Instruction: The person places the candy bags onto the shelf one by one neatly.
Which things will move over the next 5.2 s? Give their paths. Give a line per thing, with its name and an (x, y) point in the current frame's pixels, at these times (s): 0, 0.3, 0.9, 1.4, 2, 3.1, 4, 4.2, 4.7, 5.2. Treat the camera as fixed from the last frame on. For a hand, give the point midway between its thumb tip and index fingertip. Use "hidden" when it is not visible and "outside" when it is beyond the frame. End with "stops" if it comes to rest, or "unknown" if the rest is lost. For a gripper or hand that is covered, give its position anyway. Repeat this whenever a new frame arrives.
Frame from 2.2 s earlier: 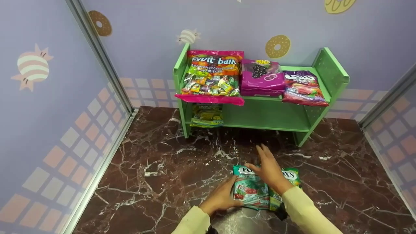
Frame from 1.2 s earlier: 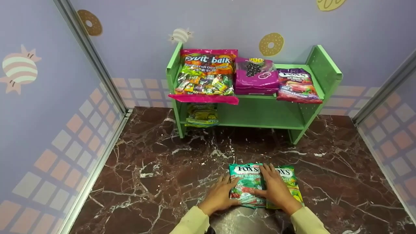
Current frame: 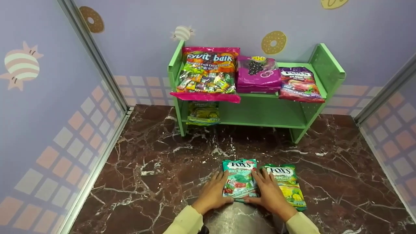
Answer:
teal Fox's mint candy bags: (240, 180) (240, 180) (239, 179) (239, 178) (239, 173) (241, 156) (241, 146) (241, 144) (242, 140) (242, 136)
left hand: (229, 181) (224, 182) (225, 183) (225, 181) (225, 176) (228, 158) (228, 147) (228, 145) (229, 140) (229, 137)
right hand: (245, 181) (245, 182) (244, 182) (243, 181) (244, 176) (246, 159) (246, 149) (246, 147) (246, 143) (246, 139)

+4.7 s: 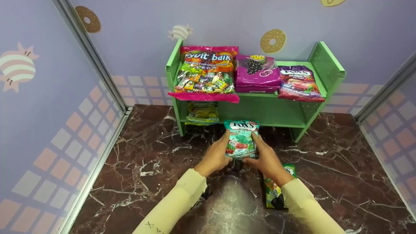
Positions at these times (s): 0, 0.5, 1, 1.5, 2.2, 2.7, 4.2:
teal Fox's mint candy bags: (241, 140) (242, 136) (241, 133) (242, 130) (242, 126) (242, 123) (239, 117)
left hand: (228, 141) (228, 137) (229, 133) (230, 131) (230, 128) (232, 125) (238, 152)
right hand: (246, 143) (245, 139) (245, 136) (246, 133) (248, 127) (249, 125) (247, 118)

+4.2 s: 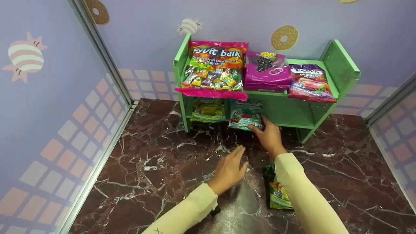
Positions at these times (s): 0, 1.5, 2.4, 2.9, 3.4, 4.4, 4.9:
green and yellow Fox's candy bags: (277, 189) (277, 189) (277, 189) (277, 189) (277, 189) (290, 189) (289, 189)
left hand: (244, 151) (249, 171) (255, 177) (260, 183) (266, 186) (274, 190) (273, 191)
right hand: (253, 116) (256, 119) (267, 130) (276, 137) (284, 150) (295, 177) (290, 187)

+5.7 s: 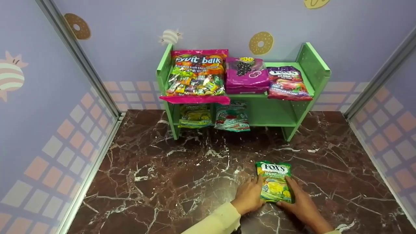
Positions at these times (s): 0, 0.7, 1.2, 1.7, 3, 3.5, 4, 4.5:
green and yellow Fox's candy bags: (275, 182) (274, 178) (274, 169) (274, 161) (274, 139) (273, 135) (272, 131) (273, 127)
left hand: (260, 184) (259, 179) (258, 172) (259, 163) (260, 141) (259, 136) (259, 132) (259, 127)
right hand: (278, 185) (278, 181) (278, 173) (279, 166) (277, 144) (275, 138) (275, 135) (276, 129)

